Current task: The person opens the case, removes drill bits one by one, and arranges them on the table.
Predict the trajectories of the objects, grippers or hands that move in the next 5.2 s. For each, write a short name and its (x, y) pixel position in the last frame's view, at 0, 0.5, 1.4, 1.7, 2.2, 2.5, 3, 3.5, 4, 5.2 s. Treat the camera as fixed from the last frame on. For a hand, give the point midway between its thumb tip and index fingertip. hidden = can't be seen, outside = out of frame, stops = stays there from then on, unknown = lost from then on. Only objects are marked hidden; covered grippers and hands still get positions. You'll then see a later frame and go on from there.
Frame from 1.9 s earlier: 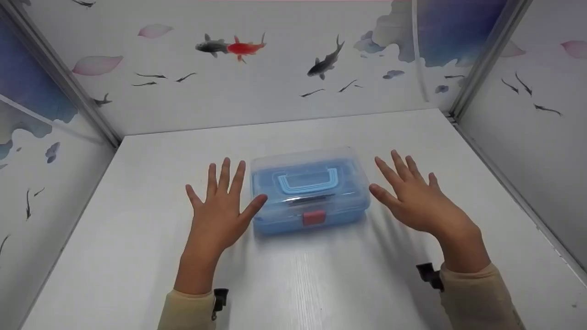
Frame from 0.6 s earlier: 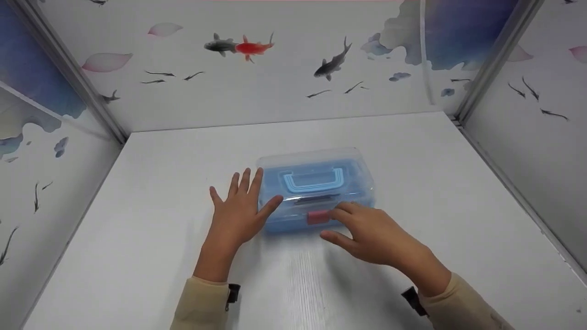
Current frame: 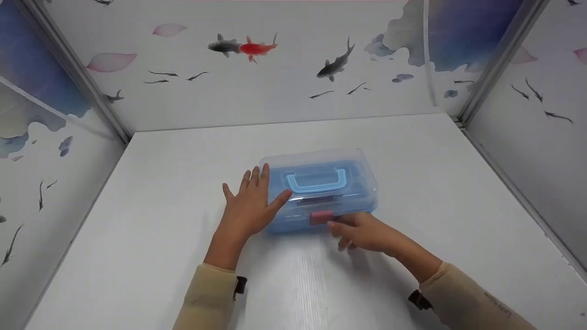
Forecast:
right hand: (333, 228) (329, 219) (331, 222) (331, 220) (329, 224) (335, 231) (334, 239) (337, 242) (359, 231) (367, 198)

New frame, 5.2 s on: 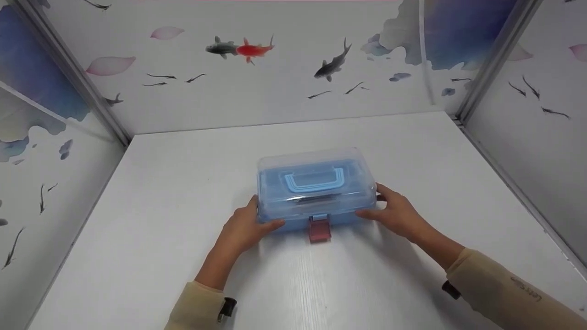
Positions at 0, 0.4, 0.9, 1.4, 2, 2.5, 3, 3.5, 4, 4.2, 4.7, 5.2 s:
blue plastic case with clear lid: (316, 190) (316, 190) (317, 190) (317, 189) (316, 188) (316, 187) (316, 186) (317, 185) (315, 186) (314, 184) (313, 180) (312, 176)
left hand: (274, 209) (276, 209) (277, 209) (274, 201) (273, 183) (273, 179) (273, 194) (282, 199) (282, 199) (282, 197) stops
right hand: (366, 197) (366, 198) (366, 197) (367, 189) (368, 175) (369, 171) (371, 167) (371, 167) (370, 161) (369, 156) (366, 146) (362, 138)

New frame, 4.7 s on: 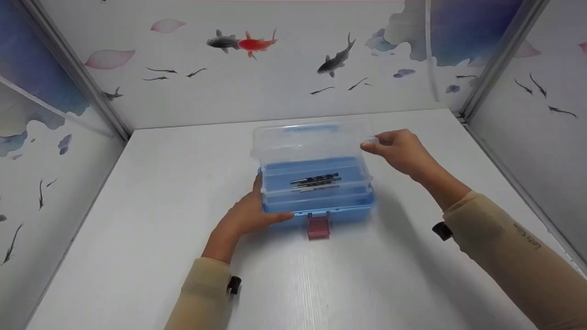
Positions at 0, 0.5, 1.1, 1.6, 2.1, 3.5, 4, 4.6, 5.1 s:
right hand: (370, 144) (365, 136) (359, 114) (359, 111) (358, 111) (355, 119) (351, 120) (352, 113) (361, 124)

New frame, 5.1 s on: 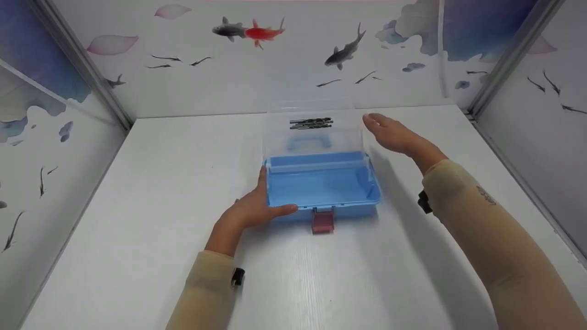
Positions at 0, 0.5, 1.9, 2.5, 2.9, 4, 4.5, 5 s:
right hand: (369, 118) (373, 132) (340, 114) (334, 116) (332, 117) (326, 126) stops

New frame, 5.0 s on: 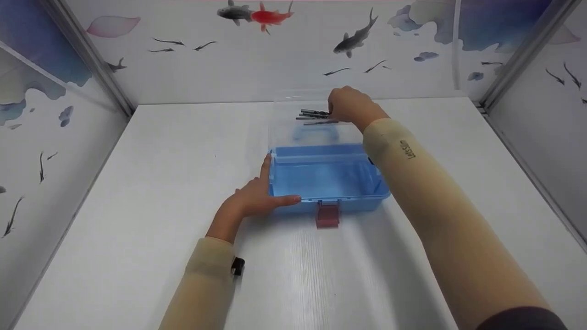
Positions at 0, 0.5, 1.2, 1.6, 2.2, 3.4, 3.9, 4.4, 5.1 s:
thick dark drill bit: (321, 113) (322, 113) (322, 113) (328, 104) (362, 93) (415, 133) (413, 146) (409, 156) (407, 157)
right hand: (336, 120) (338, 119) (336, 120) (344, 108) (377, 96) (427, 137) (423, 150) (419, 160) (418, 160)

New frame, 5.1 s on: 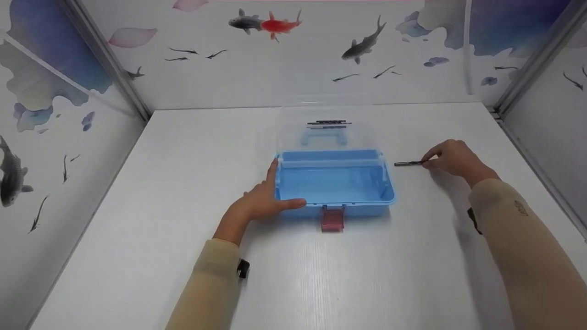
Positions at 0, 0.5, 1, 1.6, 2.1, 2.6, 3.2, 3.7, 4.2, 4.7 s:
right hand: (427, 166) (428, 166) (430, 159) (431, 133) (420, 115) (399, 102) (380, 99) (361, 105) (353, 118) (350, 124)

